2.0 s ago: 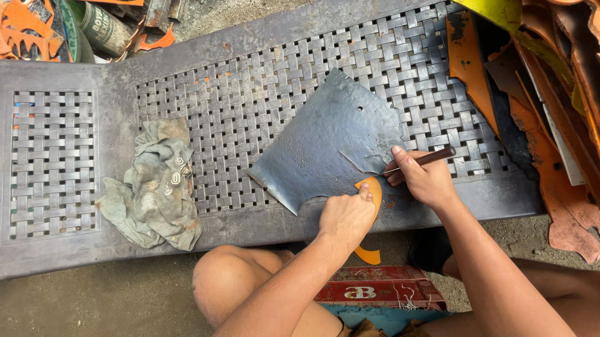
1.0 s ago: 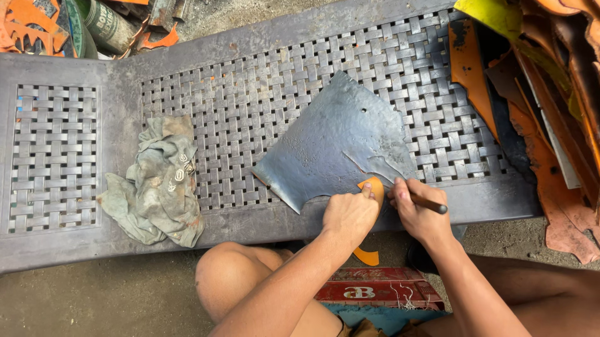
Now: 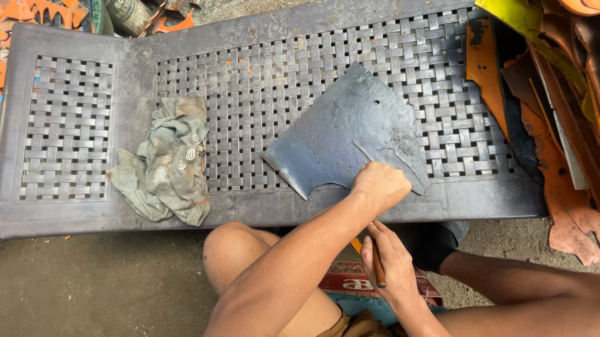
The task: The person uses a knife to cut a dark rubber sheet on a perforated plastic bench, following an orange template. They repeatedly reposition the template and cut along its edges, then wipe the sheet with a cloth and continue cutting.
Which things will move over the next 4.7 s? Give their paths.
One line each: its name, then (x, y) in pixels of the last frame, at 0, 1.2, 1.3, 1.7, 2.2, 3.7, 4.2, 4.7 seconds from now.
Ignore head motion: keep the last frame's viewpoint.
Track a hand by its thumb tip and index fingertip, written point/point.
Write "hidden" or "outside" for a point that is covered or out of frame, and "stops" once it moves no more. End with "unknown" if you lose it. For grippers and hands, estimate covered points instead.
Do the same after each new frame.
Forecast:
curved orange template: hidden hidden (367, 174) (379, 208) (380, 204) (381, 193) (382, 193) (320, 202)
wooden-handled awl-like knife: (377, 262) (427, 252) (486, 258) (385, 166) (370, 160) (385, 132) (399, 126) (460, 170)
left hand: (380, 196)/(382, 195) (392, 196)/(392, 198) (390, 196)/(391, 197) (387, 198)/(390, 200) (391, 199)/(397, 201) (388, 200)/(387, 182) (393, 205)/(387, 188) (339, 237)/(322, 215)
right hand: (366, 240)/(370, 225) (416, 225)/(418, 217) (472, 213)/(469, 202) (359, 177)/(371, 181) (355, 173)/(370, 182) (370, 140)/(375, 154) (395, 134)/(407, 148) outside/(593, 199)

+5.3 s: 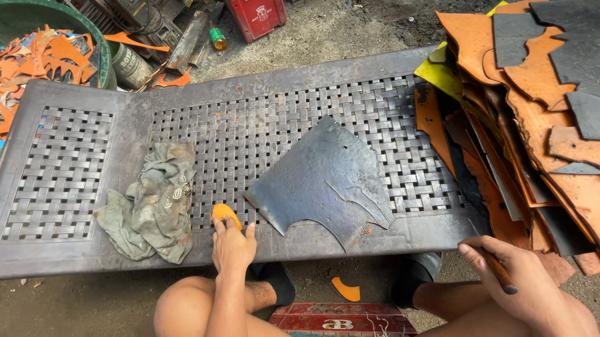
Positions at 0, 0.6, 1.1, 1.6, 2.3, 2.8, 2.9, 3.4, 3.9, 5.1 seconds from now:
curved orange template: (225, 216) (225, 213) (286, 202) (356, 183) (363, 187) (363, 187) (363, 187) (364, 184) (374, 195) (360, 180)
wooden-handled awl-like knife: (494, 266) (486, 275) (401, 236) (393, 242) (388, 241) (400, 231) (399, 227) (379, 211) (414, 217) (375, 199)
left hand: (252, 225)/(224, 215) (239, 228)/(219, 219) (281, 208)/(277, 212) (367, 210)/(354, 190) (298, 199)/(282, 183) (324, 259)/(324, 270) (333, 258)/(335, 268) (339, 260)/(336, 265) (333, 255)/(340, 269) (344, 266)/(339, 268)
right hand: (459, 251)/(464, 250) (451, 264)/(454, 261) (386, 224)/(394, 214) (375, 232)/(383, 224) (374, 231)/(379, 225) (390, 219)/(391, 211) (384, 214)/(388, 208) (362, 204)/(378, 196) (391, 197)/(407, 199) (352, 192)/(375, 190)

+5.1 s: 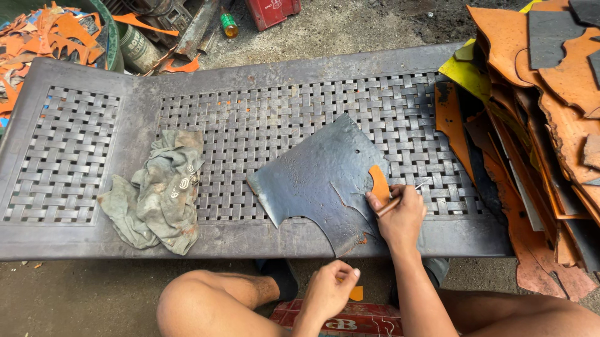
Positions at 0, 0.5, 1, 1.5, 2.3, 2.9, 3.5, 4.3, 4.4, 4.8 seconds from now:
curved orange template: (379, 183) (380, 184) (391, 173) (382, 188) (378, 184) stops
wooden-handled awl-like knife: (394, 204) (395, 201) (409, 191) (400, 197) (391, 195) (392, 195) (399, 195) (435, 205) (431, 205) (419, 201)
left hand: (359, 273)/(352, 274) (363, 278)/(356, 277) (364, 282)/(356, 279) (364, 284)/(356, 281) (362, 286)/(353, 280) (363, 290)/(354, 282) (363, 289)/(354, 282) (364, 289)/(355, 284) (366, 289)/(356, 284) (348, 247)/(345, 243)
right hand: (370, 196)/(394, 195) (370, 197)/(394, 196) (399, 186)/(395, 177) (391, 191)/(399, 187) (378, 191)/(389, 186) (378, 191)/(388, 186) (386, 187)/(398, 194) (432, 183)/(426, 185) (429, 183)/(422, 186) (412, 181)/(411, 180)

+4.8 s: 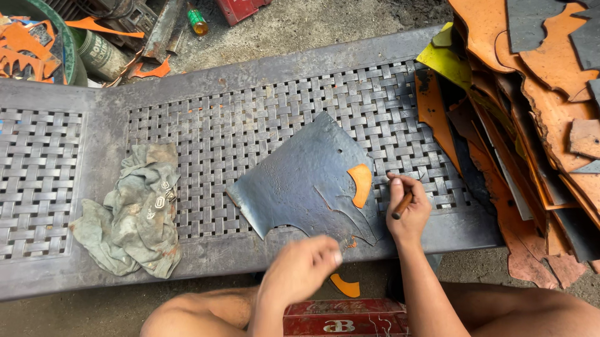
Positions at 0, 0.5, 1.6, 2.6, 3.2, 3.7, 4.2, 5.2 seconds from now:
wooden-handled awl-like knife: (405, 201) (388, 197) (384, 195) (383, 194) (383, 194) (382, 194) (382, 195) (401, 197)
left hand: (335, 258)/(333, 252) (355, 195)/(355, 173) (359, 197)/(361, 175) (359, 195)/(361, 175) (359, 194)/(361, 175) (358, 194)/(360, 175) (358, 195)/(360, 176) (349, 189)/(359, 172)
right hand: (397, 181)/(396, 179) (373, 181)/(382, 174) (370, 182)/(376, 175) (370, 180)/(375, 175) (369, 180)/(376, 176) (369, 180)/(375, 176) (369, 181)/(374, 175) (391, 187)/(396, 185)

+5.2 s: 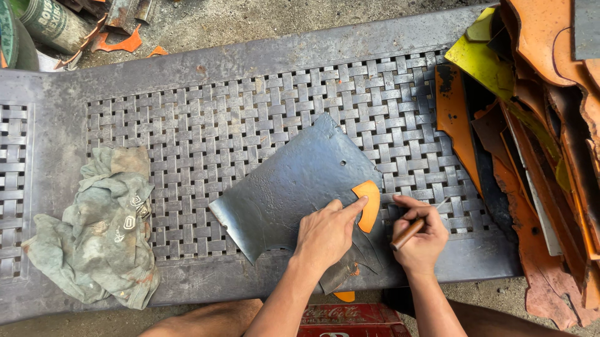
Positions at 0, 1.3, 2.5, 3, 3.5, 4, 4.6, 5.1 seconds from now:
wooden-handled awl-like knife: (412, 229) (401, 230) (399, 231) (399, 232) (401, 231) (400, 232) (427, 226) (426, 228)
right hand: (400, 216)/(407, 216) (373, 233)/(404, 221) (371, 230)/(401, 220) (372, 231)/(402, 223) (374, 229)/(404, 221) (374, 230)/(402, 224) (408, 210)/(423, 216) (408, 212)/(421, 219)

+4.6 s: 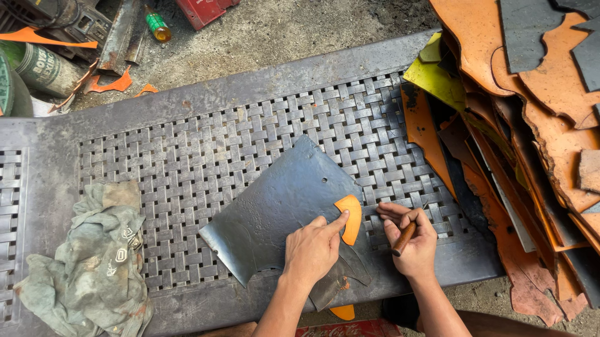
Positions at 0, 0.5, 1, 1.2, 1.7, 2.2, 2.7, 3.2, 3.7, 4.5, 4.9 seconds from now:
dark gray rubber sheet: (286, 215) (286, 215) (286, 215) (286, 215) (298, 236) (285, 266) (230, 235) (214, 238) (112, 260) stops
curved orange template: (351, 217) (351, 218) (351, 219) (351, 219) (357, 237) (357, 278) (370, 268) (266, 209) (228, 210) hidden hidden
wooden-handled awl-like knife: (407, 234) (406, 237) (404, 236) (403, 239) (366, 255) (374, 307) (383, 291) (264, 218) (241, 215) (440, 264) (431, 258)
crumpled gray-green cloth: (91, 265) (91, 265) (91, 265) (91, 265) (91, 265) (91, 265) (91, 265) outside (23, 307) (271, 253) (279, 286)
left hand: (335, 232)/(347, 214) (334, 232)/(347, 215) (320, 234)/(315, 205) (273, 266)/(273, 268) (315, 316)/(277, 304) outside (138, 292)/(98, 283) outside outside (259, 288)/(240, 267) (265, 315)/(249, 290)
right hand: (388, 220)/(402, 225) (388, 222)/(401, 228) (387, 222)/(401, 229) (385, 224)/(398, 231) (353, 251)/(372, 250) (353, 292)/(372, 299) (360, 275)/(378, 281) (261, 222)/(267, 220) (220, 219)/(236, 213) (436, 268)/(441, 242) (461, 264)/(437, 228)

